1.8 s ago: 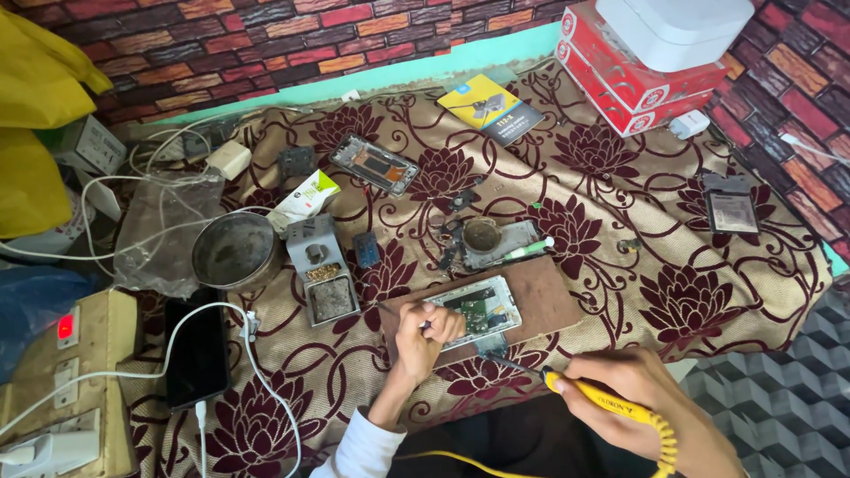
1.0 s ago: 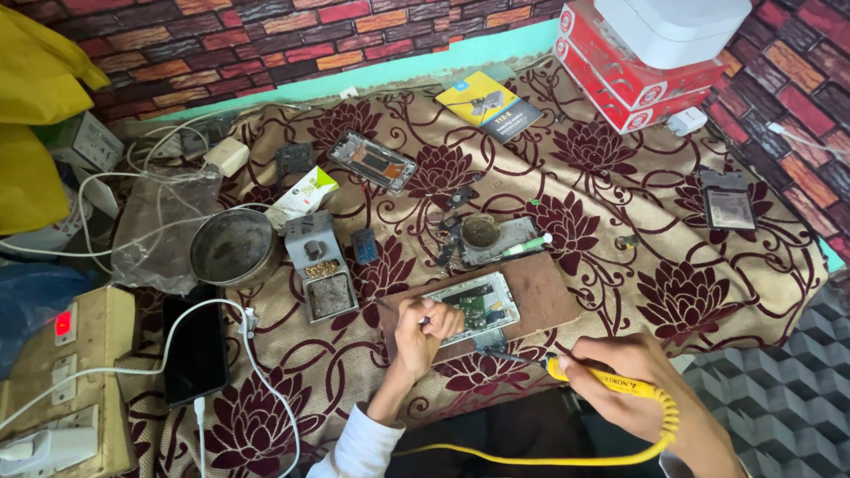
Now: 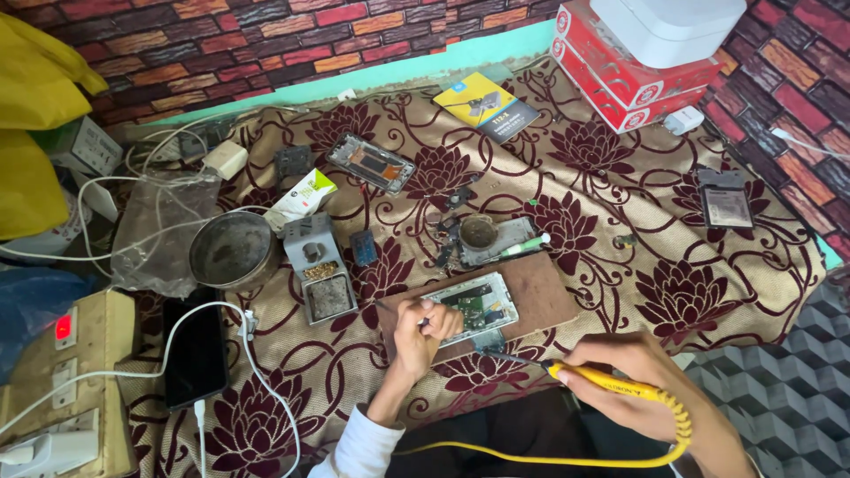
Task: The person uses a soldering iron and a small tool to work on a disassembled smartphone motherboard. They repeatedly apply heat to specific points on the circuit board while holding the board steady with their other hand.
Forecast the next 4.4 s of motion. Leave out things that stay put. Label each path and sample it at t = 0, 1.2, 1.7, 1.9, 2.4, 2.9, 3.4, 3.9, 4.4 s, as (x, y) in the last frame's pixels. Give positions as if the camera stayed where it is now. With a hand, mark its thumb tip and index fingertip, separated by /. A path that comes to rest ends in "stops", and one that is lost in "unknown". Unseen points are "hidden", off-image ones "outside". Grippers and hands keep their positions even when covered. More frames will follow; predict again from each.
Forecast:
yellow soldering iron: (560, 370) (576, 343) (581, 336) (579, 342) (580, 327) (592, 334) (587, 322) stops
right hand: (564, 381)/(567, 373) (594, 337)/(591, 349) (590, 330)/(590, 343) (594, 347)/(587, 343) (593, 317)/(588, 333) (608, 325)/(608, 341) (600, 309)/(595, 325) (597, 324)/(589, 333) (599, 316)/(600, 333)

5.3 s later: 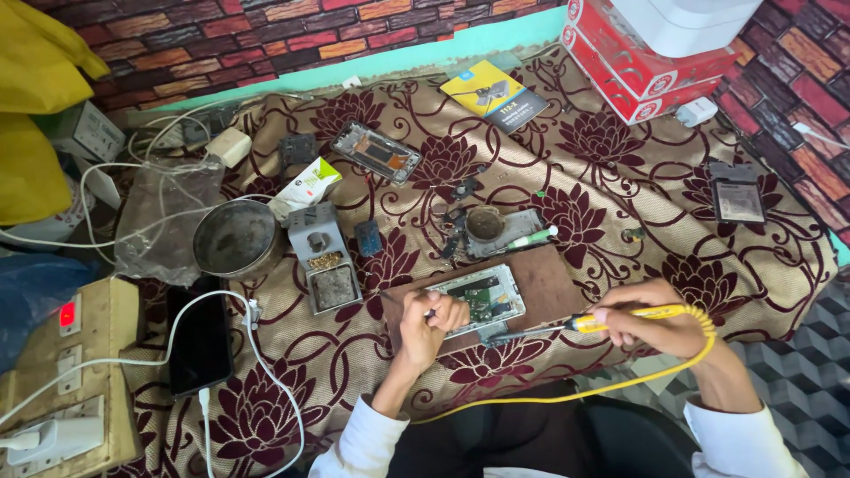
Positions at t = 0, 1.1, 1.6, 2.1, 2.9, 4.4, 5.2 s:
yellow soldering iron: (588, 323) (574, 339) (591, 327) (591, 333) (591, 329) (601, 327) (583, 352)
right hand: (606, 323)/(596, 324) (589, 340)/(581, 341) (610, 327)/(599, 323) (607, 331)/(602, 334) (609, 330)/(604, 329) (623, 330)/(609, 319) (593, 361)/(579, 341)

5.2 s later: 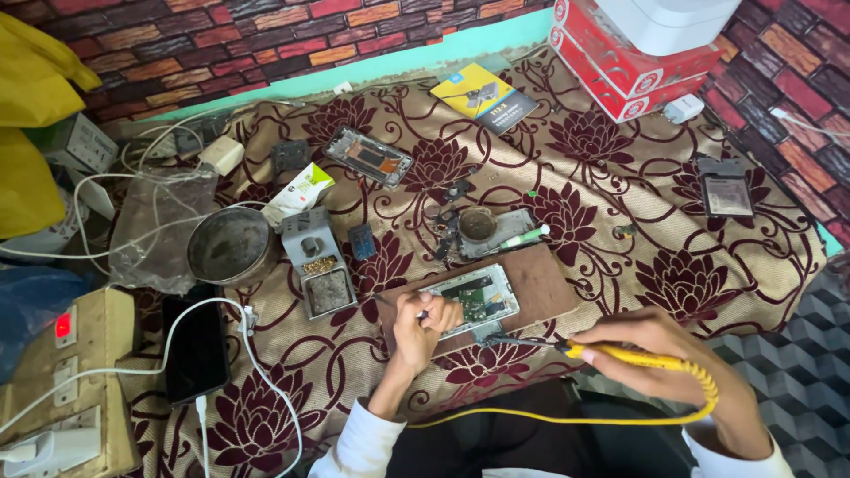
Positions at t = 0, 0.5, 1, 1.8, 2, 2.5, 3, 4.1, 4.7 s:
yellow soldering iron: (578, 351) (564, 401) (592, 391) (585, 385) (582, 384) (575, 386) (573, 396) (573, 391) (573, 387)
right hand: (588, 359)/(573, 340) (574, 427)/(563, 400) (599, 408)/(594, 382) (597, 393)/(594, 378) (594, 394)/(590, 375) (589, 398)/(585, 381) (581, 408)/(580, 388) stops

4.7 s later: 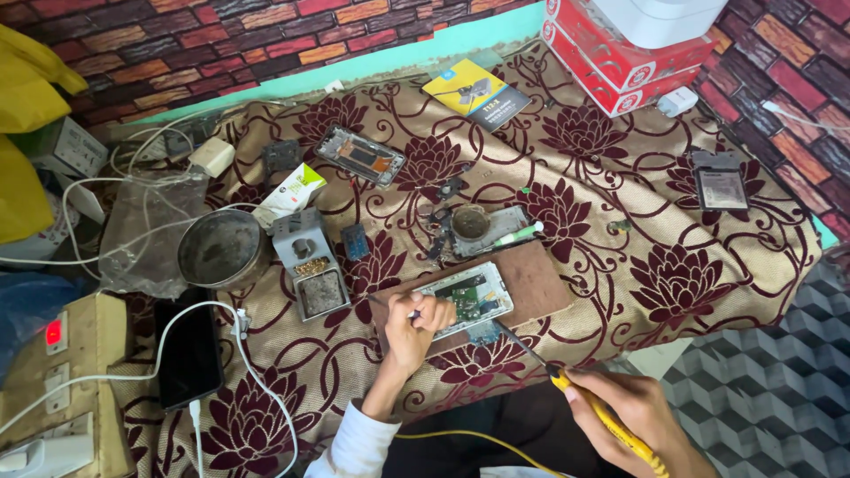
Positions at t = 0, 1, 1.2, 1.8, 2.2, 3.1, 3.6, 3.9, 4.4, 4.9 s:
yellow soldering iron: (564, 382) (560, 394) (557, 394) (565, 376) (564, 375) (559, 387) (557, 393) (556, 392) (551, 391) (582, 381)
right hand: (573, 398)/(572, 377) (571, 406)/(567, 385) (569, 403)/(567, 388) (575, 384)/(571, 372) (574, 387)/(570, 367) (571, 390)/(564, 376) (569, 411)/(561, 381) (567, 399)/(560, 381) (560, 409)/(552, 381) (600, 389)/(597, 372)

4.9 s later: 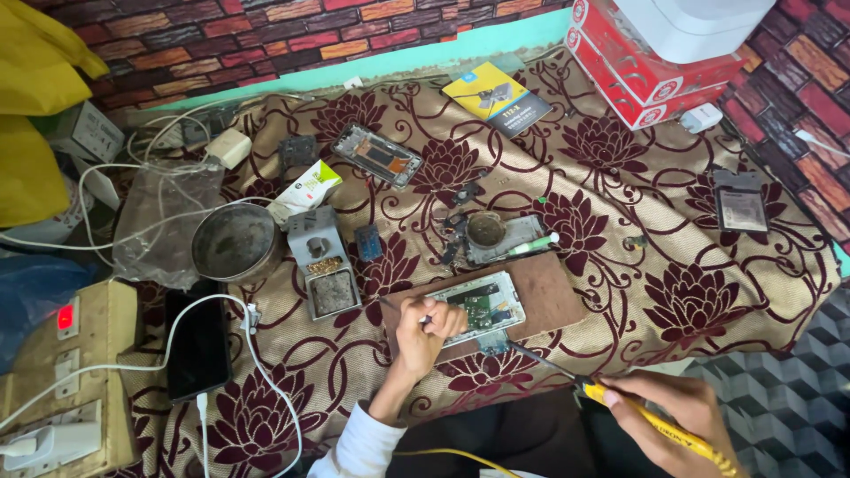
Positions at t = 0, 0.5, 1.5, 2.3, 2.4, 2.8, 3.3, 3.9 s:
yellow soldering iron: (596, 392) (589, 391) (589, 388) (578, 393) (579, 394) (581, 392) (588, 390) (588, 393)
right hand: (614, 401)/(612, 384) (606, 398)/(604, 384) (606, 397)/(602, 385) (594, 402)/(587, 385) (595, 403)/(589, 389) (597, 402)/(592, 389) (603, 397)/(595, 381) (603, 401)/(598, 384)

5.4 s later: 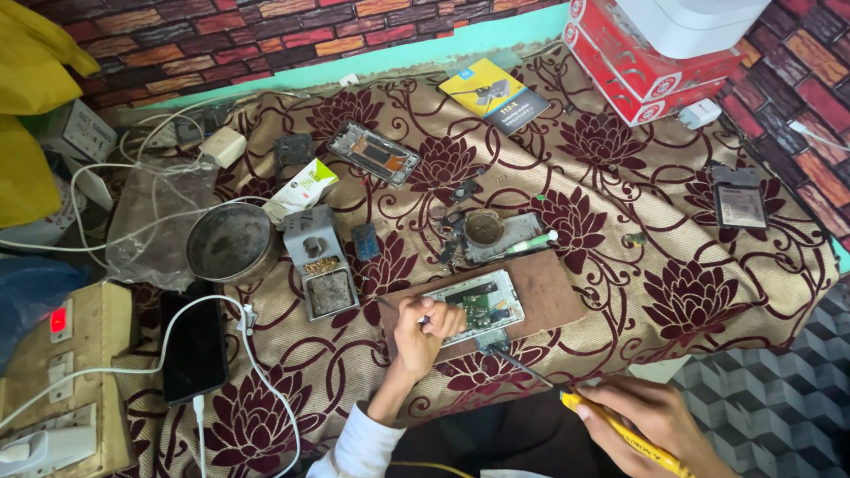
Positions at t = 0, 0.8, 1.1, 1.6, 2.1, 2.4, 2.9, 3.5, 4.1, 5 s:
yellow soldering iron: (572, 401) (566, 408) (565, 407) (558, 410) (553, 411) (553, 409) (549, 412) (540, 419) (523, 427) (516, 422)
right hand: (588, 413)/(581, 391) (578, 424)/(572, 398) (578, 423)/(574, 400) (560, 428)/(557, 407) (559, 427)/(558, 403) (562, 424)/(562, 406) (557, 427)/(558, 410) (543, 435)/(541, 416) (531, 440)/(531, 426) (520, 430)/(524, 414)

